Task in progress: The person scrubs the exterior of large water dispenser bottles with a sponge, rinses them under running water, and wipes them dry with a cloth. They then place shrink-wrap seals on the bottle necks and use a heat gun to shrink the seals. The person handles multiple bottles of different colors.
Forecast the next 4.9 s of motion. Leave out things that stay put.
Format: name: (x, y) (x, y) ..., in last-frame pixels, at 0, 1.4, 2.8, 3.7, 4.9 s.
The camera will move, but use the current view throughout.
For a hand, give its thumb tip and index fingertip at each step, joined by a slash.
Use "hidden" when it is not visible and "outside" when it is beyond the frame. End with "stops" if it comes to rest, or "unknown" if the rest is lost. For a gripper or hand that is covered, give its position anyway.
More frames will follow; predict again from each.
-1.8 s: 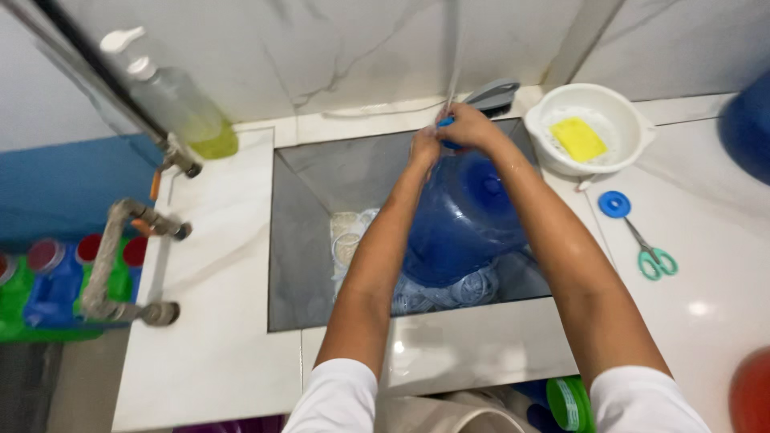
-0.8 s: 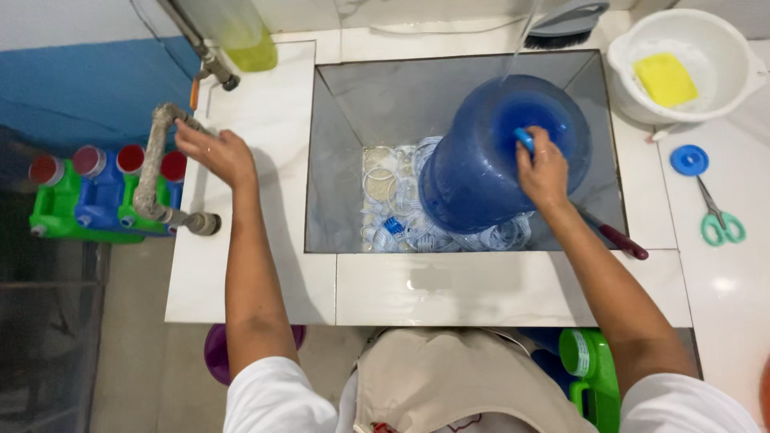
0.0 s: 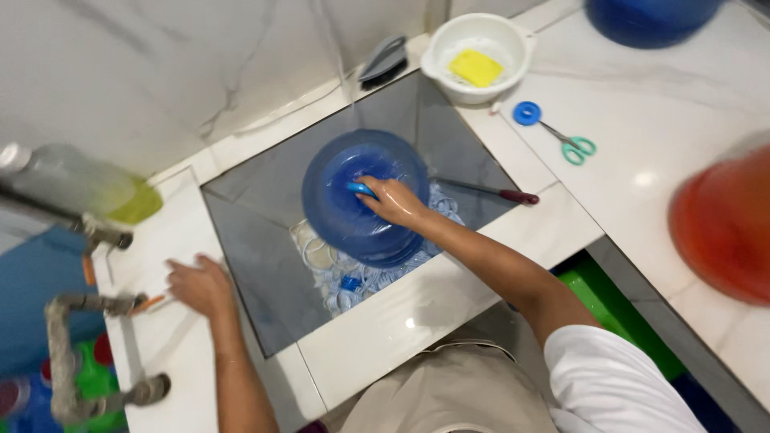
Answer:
translucent blue water bottle: (365, 198) (310, 87) (141, 127) (453, 176) (494, 402)
blue bottle cap with white center: (360, 189) hidden (332, 139) (593, 210) outside
left hand: (204, 251)/(171, 259) (245, 192)/(283, 171) (238, 194)/(263, 166) (448, 252)/(474, 216) outside
right hand: (370, 189)/(366, 172) (372, 100)/(345, 102) (323, 139)/(315, 142) (598, 216)/(579, 195) outside/(764, 404)

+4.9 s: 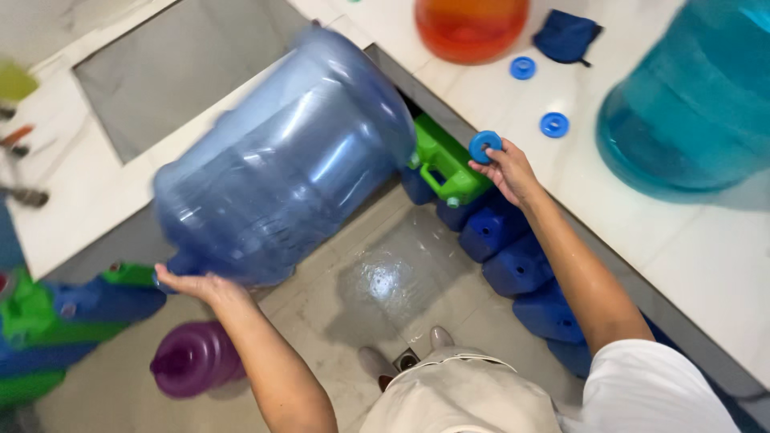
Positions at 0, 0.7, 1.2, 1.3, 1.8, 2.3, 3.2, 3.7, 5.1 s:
translucent blue water bottle: (283, 162) (270, 393) (329, 287) (345, 266) (371, 230) (328, 272) (228, 422) (221, 425) hidden
blue bottle cap with white center: (485, 147) (241, 343) (462, 108) (484, 86) (486, 74) stops
blue bottle cap: (522, 69) (522, 69) (522, 69) (522, 69) (514, 71) (303, 271) (209, 428) outside hidden
left hand: (160, 248)/(174, 228) (273, 354)/(241, 357) (345, 265)/(319, 251) (361, 246)/(335, 231) (384, 218)/(361, 202) (340, 270)/(300, 260) (238, 404)/(214, 419) (236, 415)/outside (355, 30)/(354, 28)
right hand: (486, 150)/(481, 142) (253, 329)/(246, 322) (471, 121)/(472, 110) (487, 105)/(488, 95) (511, 85)/(514, 77) (319, 263)/(311, 262) (277, 357)/(273, 348) (283, 348)/(281, 341) (469, 112)/(462, 110)

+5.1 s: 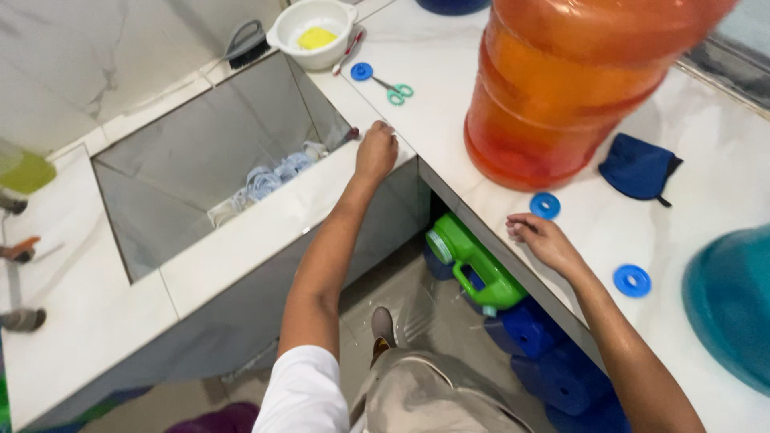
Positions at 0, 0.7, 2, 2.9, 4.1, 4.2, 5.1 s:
blue bottle cap: (361, 72) (336, 97) (437, 63) (422, 113) (456, 58) (457, 59) (398, 104)
dark blue cloth: (639, 167) (639, 167) (648, 155) outside (697, 70) (639, 96) (581, 159)
left hand: (396, 136)/(395, 132) (343, 112)/(338, 103) (436, 63)/(432, 63) (422, 118)/(423, 116) (452, 68)/(439, 52) (453, 68)/(442, 51) (399, 112)/(399, 94)
right hand: (517, 227)/(508, 220) (411, 158)/(407, 159) (615, 167)/(641, 154) outside (686, 99)/(691, 67) (599, 136)/(654, 106) (555, 168)/(623, 161)

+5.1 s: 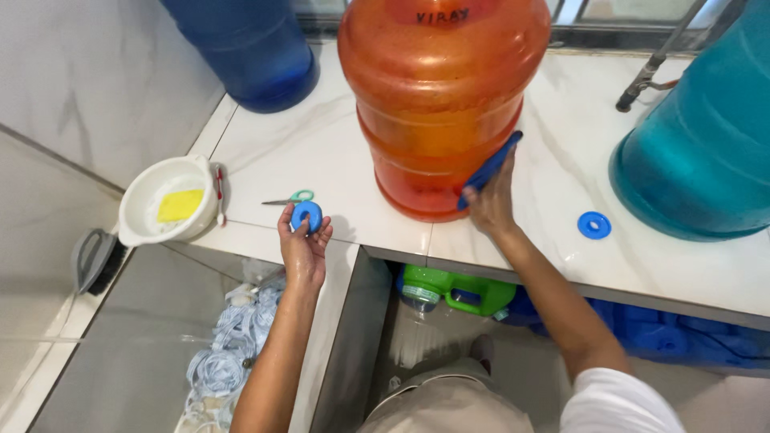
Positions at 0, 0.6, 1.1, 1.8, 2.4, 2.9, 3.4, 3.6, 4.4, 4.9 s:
blue bottle cap: (306, 218) (316, 222) (281, 232) (339, 190) (332, 204) hidden hidden hidden hidden hidden
dark blue cloth: (490, 170) (385, 195) (416, 199) (499, 110) (559, 145) stops
yellow-orange valve lever: (665, 84) (665, 84) (665, 84) (668, 80) (670, 76) (685, 69) (686, 65) (685, 65) (700, 45) (700, 45)
left hand: (305, 220)/(292, 203) (314, 228)/(299, 209) (279, 235)/(263, 220) (340, 193)/(320, 185) (333, 199)/(319, 190) (343, 126)/(353, 115) (345, 134)/(356, 125) stops
right hand: (466, 181)/(507, 146) (375, 219)/(377, 194) (416, 220)/(403, 201) (485, 100)/(459, 106) (625, 89)/(667, 95) (665, 83)/(701, 84) (656, 81)/(707, 73) (650, 79)/(703, 70) (626, 90)/(680, 68) (611, 91)/(672, 67)

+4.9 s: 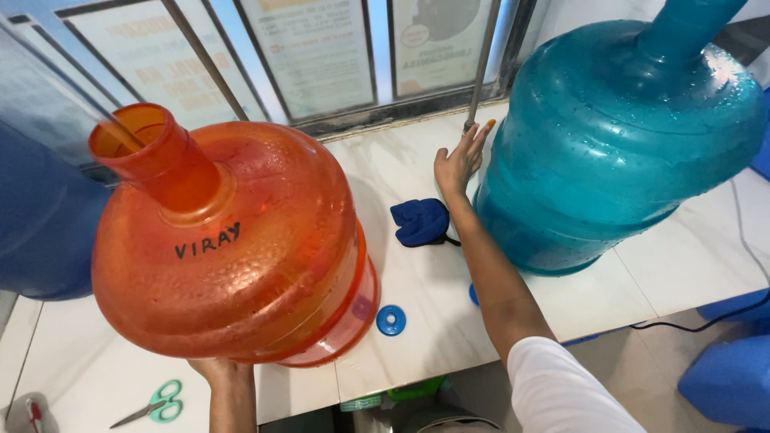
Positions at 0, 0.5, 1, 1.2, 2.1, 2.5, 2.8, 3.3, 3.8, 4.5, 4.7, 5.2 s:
blue bottle cap: hidden hidden hidden hidden (164, 362) (165, 361) (161, 360) (157, 359) (152, 353) (145, 345) (128, 386) (61, 352)
yellow-orange valve lever: (488, 125) (492, 125) hidden hidden hidden hidden hidden hidden hidden (472, 150) stops
left hand: (189, 308)/(197, 286) (189, 312)/(199, 289) (184, 312)/(196, 289) (186, 314)/(196, 293) (165, 368)/(150, 354) (166, 362)/(152, 346) (162, 361)/(148, 344) (170, 348)/(147, 333) (154, 270)/(170, 247) (145, 354)/(119, 339) (117, 393)/(97, 376) outside/(15, 320)
right hand: (444, 150)/(480, 123) (442, 153)/(477, 128) (475, 122)/(503, 130) (476, 127)/(492, 130) (445, 144)/(483, 126) (441, 144)/(477, 127) (438, 149)/(472, 131) (437, 148)/(470, 129) (442, 143)/(480, 126) (295, 179)/(286, 162) (283, 178)/(273, 161) (269, 174)/(259, 158)

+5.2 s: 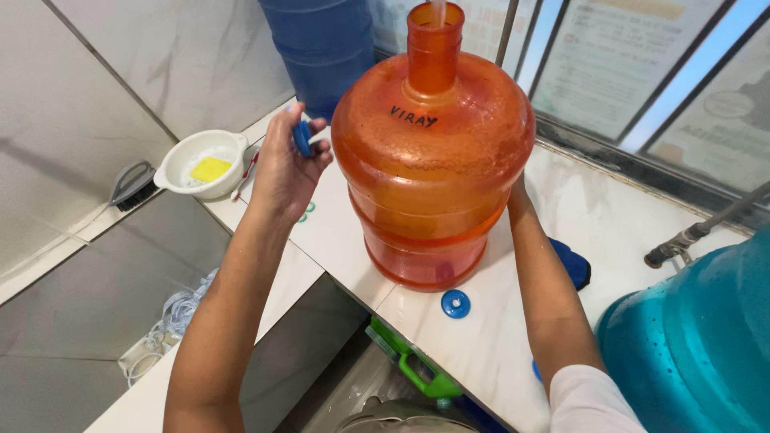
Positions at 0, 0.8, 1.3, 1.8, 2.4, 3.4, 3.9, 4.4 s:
blue bottle cap: (303, 137) (323, 63) (342, 42) (357, 26) (373, 9) hidden hidden hidden
left hand: (291, 105)/(301, 106) (298, 25)/(331, 39) (316, 5)/(355, 22) outside/(369, 1) outside outside unknown
right hand: (481, 139)/(485, 122) (485, 175)/(492, 163) (482, 158)/(488, 147) (483, 159)/(490, 154) (487, 173)/(501, 157) (603, 50)/(592, 24) unknown

